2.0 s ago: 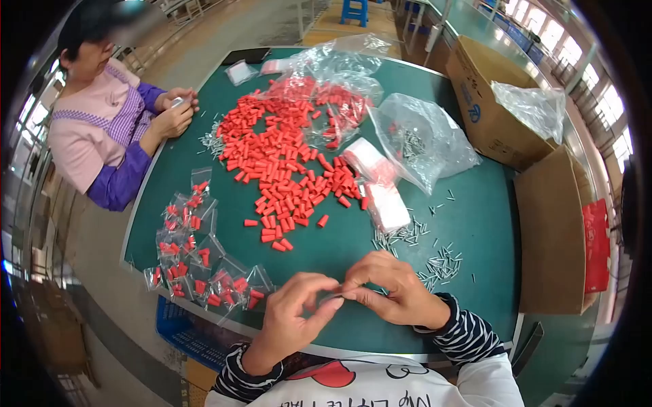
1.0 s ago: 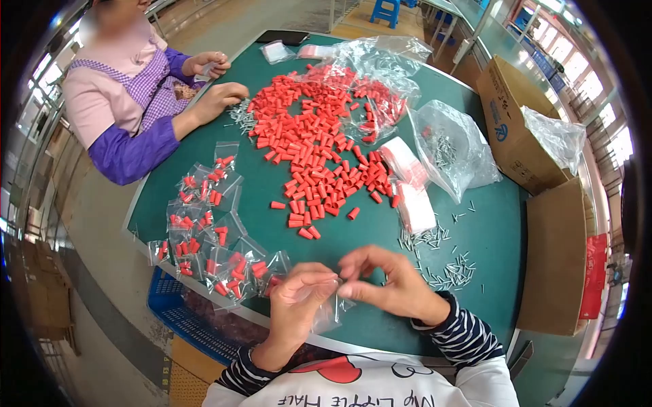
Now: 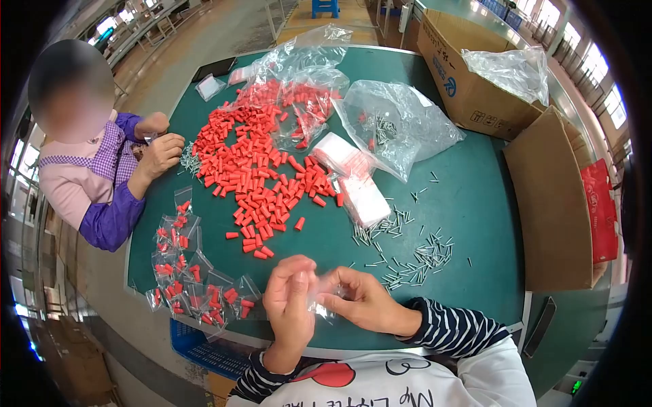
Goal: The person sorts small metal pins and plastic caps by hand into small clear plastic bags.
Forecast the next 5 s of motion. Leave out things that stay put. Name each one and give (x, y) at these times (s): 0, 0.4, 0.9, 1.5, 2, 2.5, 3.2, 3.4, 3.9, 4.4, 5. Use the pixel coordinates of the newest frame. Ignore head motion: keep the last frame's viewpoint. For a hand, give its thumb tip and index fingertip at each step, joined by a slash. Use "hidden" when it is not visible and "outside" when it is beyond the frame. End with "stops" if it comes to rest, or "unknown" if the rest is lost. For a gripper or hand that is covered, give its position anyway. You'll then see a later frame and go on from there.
stack of small clear zip bags: (304, 293) (299, 291) (286, 286) (279, 298) (297, 305) (301, 302) (309, 309) (315, 320) (309, 310) (308, 309) (296, 303)
small clear zip bag: (324, 295) (319, 295) (316, 272) (308, 272) (313, 288) (330, 283) (335, 304) (337, 316) (329, 307) (329, 306) (315, 298)
small metal pins: hidden hidden hidden hidden hidden hidden hidden hidden hidden (381, 256) (355, 272)
left hand: (303, 279)/(302, 260) (299, 273)/(300, 242) (313, 278)/(308, 258) (318, 284)/(298, 283) (327, 294)/(307, 296) (322, 290)/(317, 287) (344, 326)/(340, 287) (348, 332)/(344, 303) (342, 314)/(329, 293) (342, 314)/(329, 293) (330, 309)/(313, 284)
right hand: (319, 299)/(321, 296) (318, 296)/(314, 292) (329, 278)/(321, 274) (329, 284)/(324, 265) (331, 299)/(326, 289) (344, 293)/(343, 285) (349, 310)/(345, 306) (352, 321)/(348, 316) (380, 248)/(387, 243) (388, 261)/(390, 252) (358, 281)/(359, 272)

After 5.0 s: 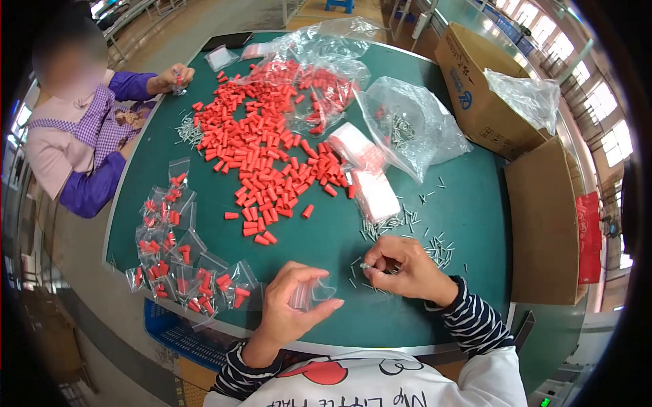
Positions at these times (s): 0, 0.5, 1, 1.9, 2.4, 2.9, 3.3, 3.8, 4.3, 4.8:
stack of small clear zip bags: (302, 295) (298, 292) (277, 284) (288, 278) (290, 288) (281, 295) (279, 303) (265, 300) (273, 286) (295, 287)
small clear zip bag: (323, 291) (322, 285) (304, 278) (310, 271) (314, 271) (321, 273) (322, 284) (220, 248) stops
small clear zip bag: hidden hidden hidden hidden hidden hidden hidden hidden (300, 272) (336, 280)
red plastic caps: hidden hidden (292, 201) (317, 267) (312, 273) (285, 268) (259, 263) (223, 253) (216, 253) (216, 253)
left hand: (336, 304)/(323, 276) (333, 296)/(315, 270) (314, 286)/(291, 261) (314, 280)/(296, 256) (317, 282)/(308, 260) (308, 281)/(304, 275) (310, 287)/(306, 280) (272, 275)/(277, 264) (283, 264)/(290, 262) (335, 281)/(333, 267)
right hand: (368, 276)/(370, 268) (333, 263)/(324, 250) (298, 213)/(286, 202) (312, 283)/(299, 265) (328, 276)/(319, 264) (331, 276)/(329, 271) (324, 286)/(322, 283) (251, 285)/(238, 246) (317, 276)/(318, 270) (352, 278)/(351, 272)

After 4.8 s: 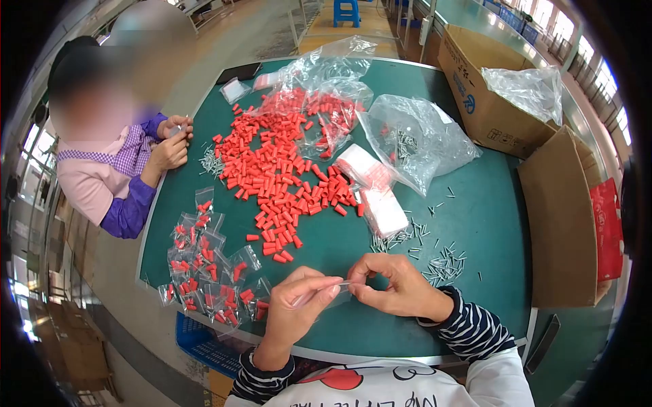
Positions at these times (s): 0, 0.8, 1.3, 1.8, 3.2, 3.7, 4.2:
stack of small clear zip bags: (304, 298) (304, 300) (319, 298) (324, 300) (330, 316) (322, 302) (325, 299)
small clear zip bag: (340, 292) (326, 294) (336, 293) (337, 298) (361, 316) (344, 288) (346, 289)
small metal pins: hidden hidden hidden hidden hidden (412, 256) (356, 289)
left hand: (340, 293)/(338, 280) (342, 295)/(312, 300) (348, 296)/(323, 298) (351, 300)/(335, 293) (361, 328)/(359, 309) (350, 298)/(338, 288) (349, 295)/(337, 285)
right hand: (354, 290)/(355, 285) (353, 297)/(346, 275) (356, 303)/(346, 293) (351, 300)/(350, 290) (390, 327)/(383, 318) (417, 259)/(419, 252) (356, 295)/(353, 285)

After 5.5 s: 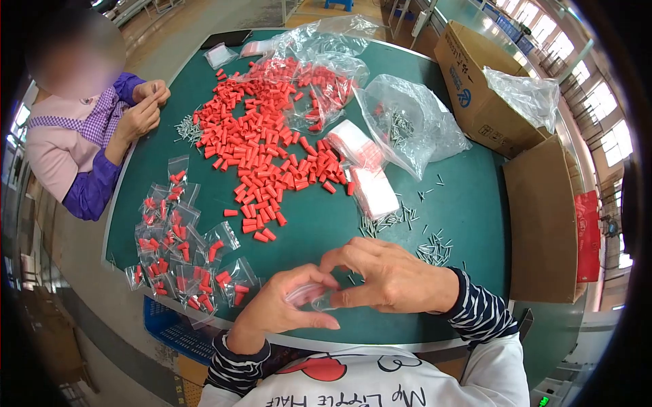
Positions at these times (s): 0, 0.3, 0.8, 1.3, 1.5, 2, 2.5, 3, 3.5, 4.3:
stack of small clear zip bags: (302, 295) (274, 273) (256, 275) (260, 278) (228, 283) (247, 291) (258, 290) (284, 282) (286, 287) (282, 288)
small clear zip bag: (324, 301) (293, 292) (274, 298) (279, 275) (248, 281) (258, 291) (268, 292) (295, 283) (316, 285) (303, 280)
small metal pin: hidden hidden hidden hidden hidden (308, 269) (305, 280) (294, 282) hidden hidden
left hand: (334, 324)/(333, 285) (282, 293)/(295, 257) (258, 287)/(273, 255) (307, 285)/(276, 259) (277, 283)/(239, 264) (295, 291)/(257, 276) (303, 290)/(266, 276) (313, 282)/(294, 266) (324, 302)/(312, 267) (315, 288)/(293, 263)
right hand: (351, 302)/(333, 299) (356, 265)/(349, 254) (357, 263)/(356, 254) (330, 258)/(320, 248) (311, 266)/(302, 254) (316, 253)/(305, 239) (319, 282)/(314, 271) (313, 293)/(300, 280) (339, 290)/(323, 281) (287, 223)/(279, 216)

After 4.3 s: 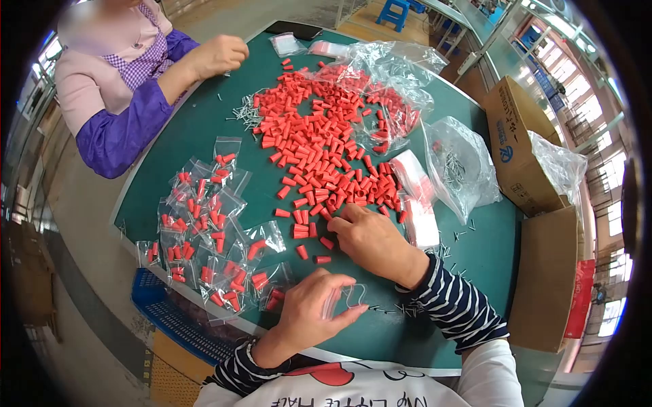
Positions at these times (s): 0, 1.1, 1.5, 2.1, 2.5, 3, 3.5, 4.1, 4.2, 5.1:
stack of small clear zip bags: (331, 302) (331, 296) (328, 294) (327, 300) (326, 301) (323, 313) (317, 328) (340, 306) (341, 309) (351, 294)
small clear zip bag: (354, 297) (345, 287) (350, 286) (365, 287) (365, 284) (362, 297) (214, 289) hidden hidden hidden
small clear zip bag: hidden hidden hidden hidden hidden hidden hidden (371, 310) (378, 308) (373, 273)
red plastic caps: (330, 218) (353, 286) (351, 286) hidden hidden hidden (208, 286) hidden hidden hidden
left hand: (362, 306)/(351, 280) (358, 298)/(350, 273) (360, 298)/(346, 273) (355, 287)/(348, 282) (354, 289)/(349, 284) (357, 300)/(354, 293) (313, 301)/(332, 287) (367, 299)/(364, 279) (371, 300)/(373, 285) (376, 288)/(358, 291)
right hand: (342, 238)/(335, 229) (371, 305)/(362, 289) (389, 296)/(377, 275) (380, 290)/(377, 279) (381, 289)/(380, 284) (376, 301)/(372, 297) (326, 297)/(312, 265) (381, 297)/(378, 290) (389, 298)/(385, 290) (393, 286)/(388, 275)

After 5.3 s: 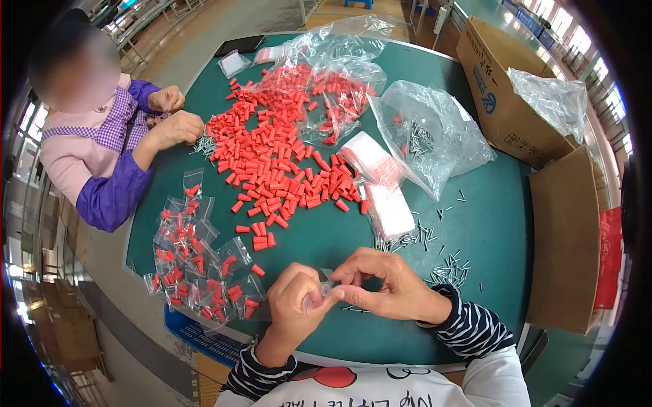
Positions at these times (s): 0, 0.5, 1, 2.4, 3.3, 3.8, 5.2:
stack of small clear zip bags: (310, 300) (310, 291) (307, 286) (320, 315) (322, 315) (321, 310) (306, 313)
small clear zip bag: (327, 282) (342, 271) (343, 269) (344, 292) (349, 305) (346, 303) (328, 304)
small metal pins: hidden hidden hidden hidden hidden (425, 232) (324, 307)
left hand: (335, 289)/(313, 297) (339, 285)/(336, 276) (332, 273)/(331, 269) (338, 303)/(337, 303) (352, 319)/(351, 292) (350, 317)/(346, 290) (336, 315)/(324, 289)
right hand: (338, 295)/(336, 280) (353, 282)/(351, 275) (351, 282)/(353, 277) (366, 303)/(358, 290) (442, 264)/(433, 251) (434, 237)/(437, 233) (337, 270)/(331, 261)

